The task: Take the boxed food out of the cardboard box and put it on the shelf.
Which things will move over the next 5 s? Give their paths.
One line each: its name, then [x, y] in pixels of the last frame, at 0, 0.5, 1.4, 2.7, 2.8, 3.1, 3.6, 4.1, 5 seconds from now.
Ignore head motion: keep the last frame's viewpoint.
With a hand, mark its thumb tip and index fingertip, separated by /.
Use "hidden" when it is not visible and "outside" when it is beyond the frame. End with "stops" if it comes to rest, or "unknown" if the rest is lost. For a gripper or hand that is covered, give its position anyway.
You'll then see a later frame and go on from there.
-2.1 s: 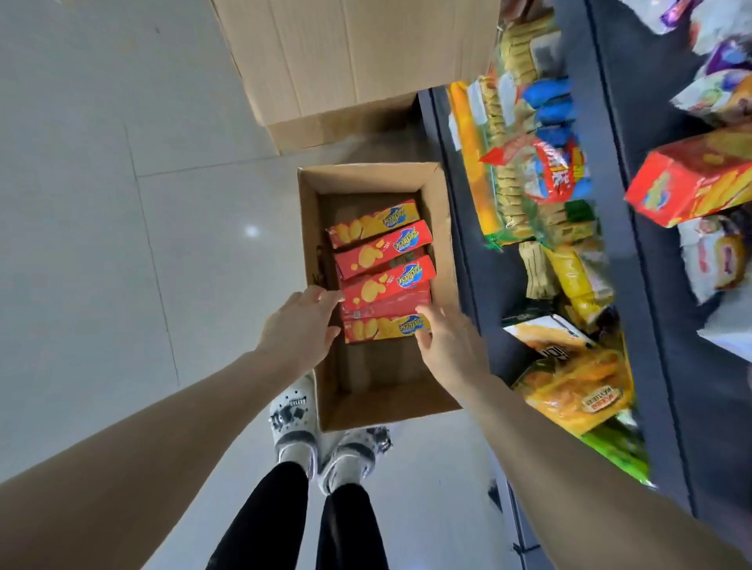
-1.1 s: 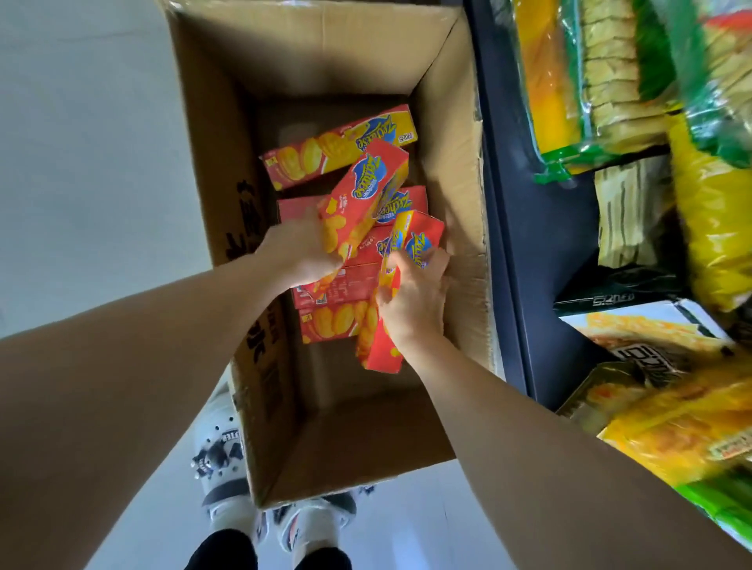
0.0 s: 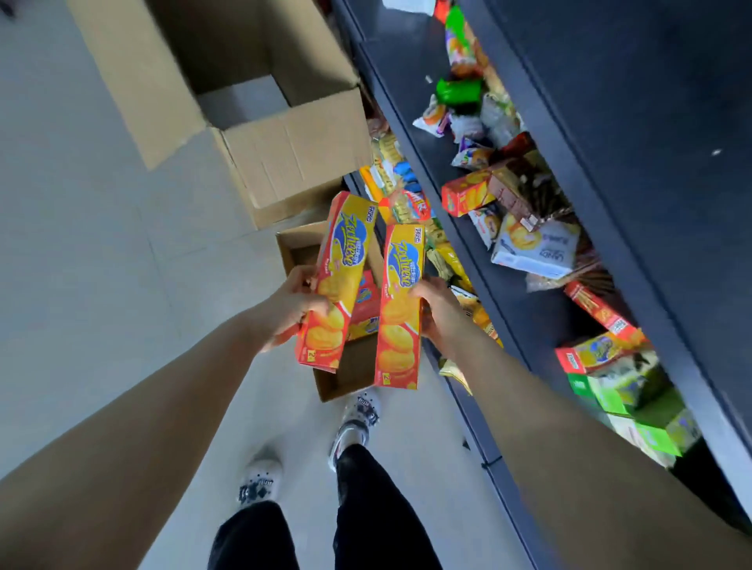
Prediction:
red and yellow Zecheese biscuit box: [337, 282] [412, 369] hidden hidden hidden hidden hidden hidden hidden
red and yellow Zecheese biscuit box: [401, 306] [588, 540] hidden hidden hidden hidden hidden hidden hidden
left hand: [332, 314]/[330, 279] [432, 501]/[418, 362] unknown
right hand: [405, 293]/[406, 284] [615, 508]/[602, 437] unknown

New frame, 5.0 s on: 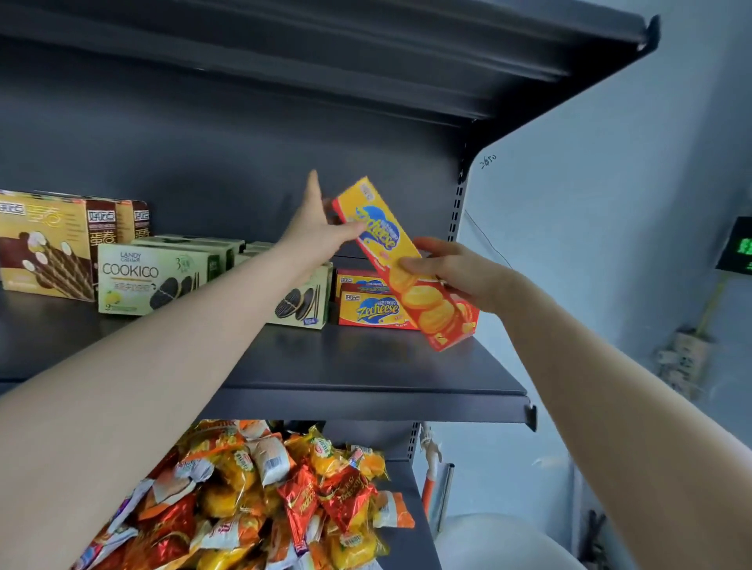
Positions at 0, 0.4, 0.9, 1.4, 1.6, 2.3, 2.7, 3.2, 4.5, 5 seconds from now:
red and yellow Zecheese biscuit box: [403, 263] [416, 324] [414, 321] [414, 321] [414, 321] hidden hidden hidden hidden hidden
left hand: [360, 231]/[313, 179] [336, 269]/[347, 255] [304, 284]/[313, 268] [62, 303]/[78, 280] outside unknown
right hand: [397, 267]/[396, 251] [415, 328]/[400, 295] [354, 278]/[356, 272] [138, 304]/[150, 292] outside unknown

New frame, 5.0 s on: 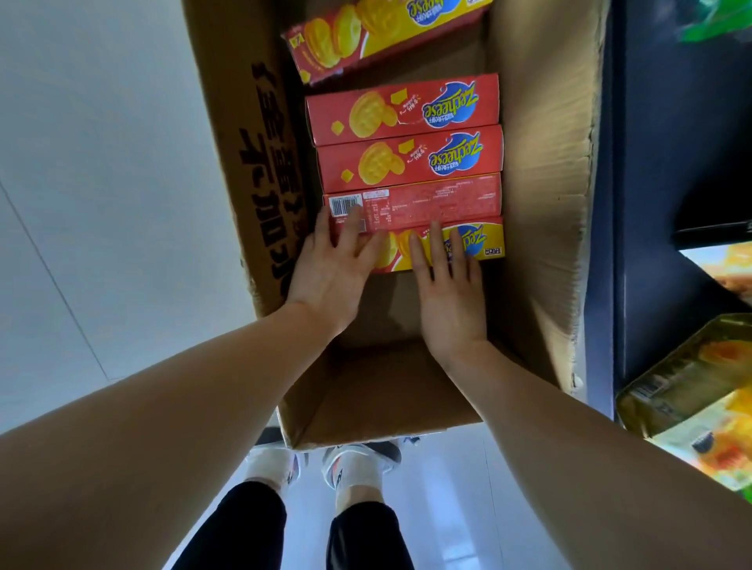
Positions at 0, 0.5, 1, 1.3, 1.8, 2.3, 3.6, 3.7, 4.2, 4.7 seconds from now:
red and yellow Zecheese biscuit box: [421, 247] [421, 246] [427, 278] [428, 303] [423, 306] [522, 351] hidden hidden hidden hidden
red and yellow Zecheese biscuit box: [414, 203] [414, 203] [414, 203] [412, 204] [416, 218] [438, 145] hidden hidden hidden hidden
left hand: [358, 287]/[381, 219] [354, 280]/[379, 226] [372, 322]/[402, 276] [356, 257]/[375, 190] [379, 256]/[400, 193] [339, 309]/[394, 57] unknown
right hand: [429, 286]/[421, 232] [431, 267]/[425, 234] [438, 294]/[422, 259] [444, 312]/[427, 286] [445, 312]/[424, 287] [548, 444]/[615, 355] unknown

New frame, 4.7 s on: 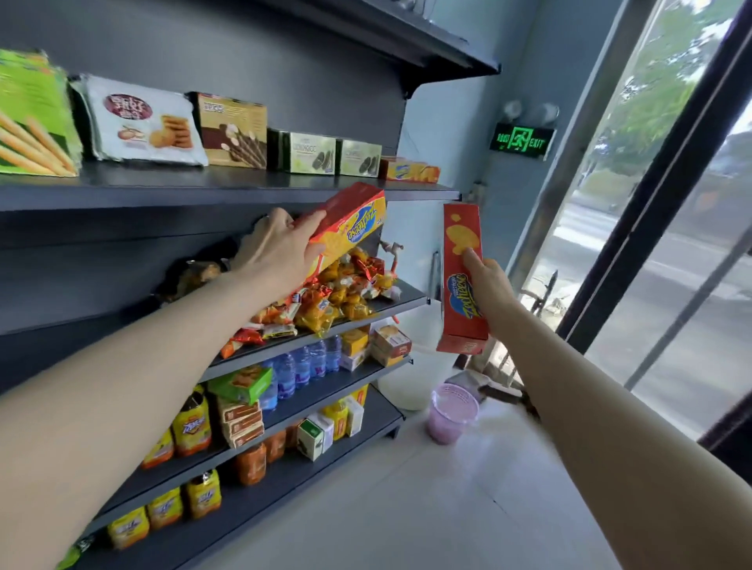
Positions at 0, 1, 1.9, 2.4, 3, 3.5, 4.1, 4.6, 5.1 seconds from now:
red and yellow Zecheese biscuit box: [463, 277] [414, 183] [374, 184] [374, 184] [374, 184] [374, 184] [374, 184] [361, 178] [359, 178]
red and yellow Zecheese biscuit box: [333, 232] [376, 140] [404, 134] [413, 144] [425, 135] [440, 153] [443, 157] [443, 173] [444, 174]
left hand: [324, 239]/[318, 204] [370, 137]/[362, 121] [390, 134]/[369, 100] [384, 126]/[370, 125] [418, 138]/[411, 140] [429, 147]/[425, 139] [431, 150]/[428, 145] [388, 169]/[380, 159] [393, 170]/[378, 153]
right hand: [462, 253]/[459, 272] [420, 186]/[414, 160] [423, 131]/[414, 139] [430, 155]/[428, 144] [431, 153]/[433, 152] [459, 135]/[454, 128] [449, 146]/[443, 142] [451, 174]/[448, 169] [448, 177]/[440, 169]

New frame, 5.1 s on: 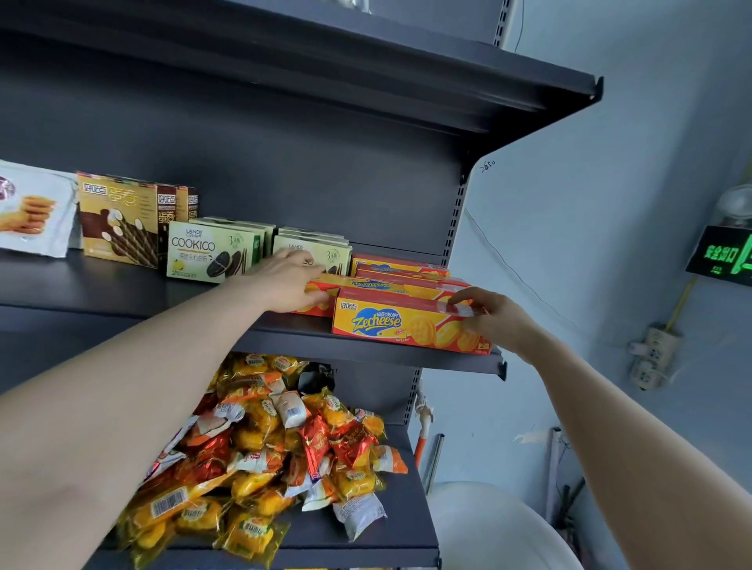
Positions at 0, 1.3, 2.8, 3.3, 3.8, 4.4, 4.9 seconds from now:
red and yellow Zecheese biscuit box: [329, 296] [363, 263] [402, 320] [417, 299] [420, 269] [425, 264] [411, 269]
left hand: [328, 295]/[323, 262] [302, 225]/[298, 239] [340, 329]/[344, 284] [365, 290]/[353, 250] [362, 283]/[356, 257] [370, 281]/[362, 271] [227, 292]/[226, 276]
right hand: [463, 323]/[446, 305] [419, 263]/[412, 259] [402, 324]/[390, 288] [416, 301]/[401, 274] [427, 262]/[405, 247] [415, 270]/[397, 250] [290, 293]/[283, 278]

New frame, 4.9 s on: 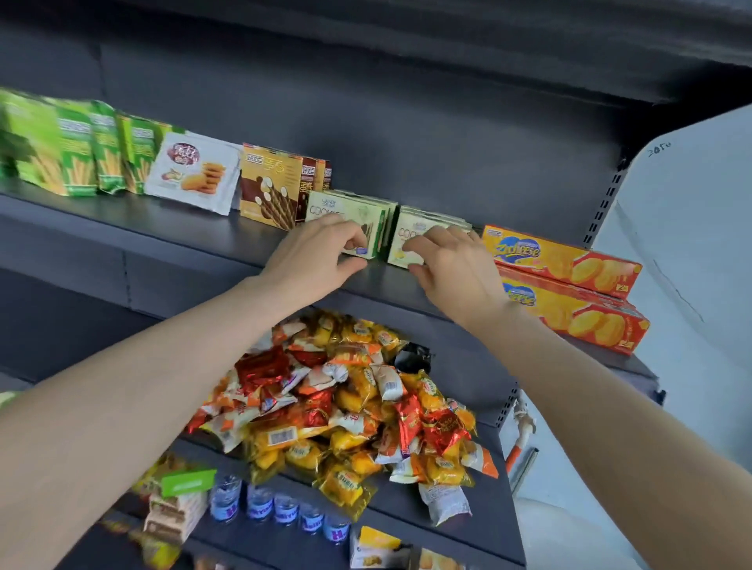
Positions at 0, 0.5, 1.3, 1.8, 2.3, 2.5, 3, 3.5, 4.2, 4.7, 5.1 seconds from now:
left hand: [365, 260]/[365, 245] outside outside outside outside outside outside outside outside outside outside
right hand: [420, 269]/[416, 253] [57, 283]/[51, 263] outside outside outside outside outside outside outside outside outside

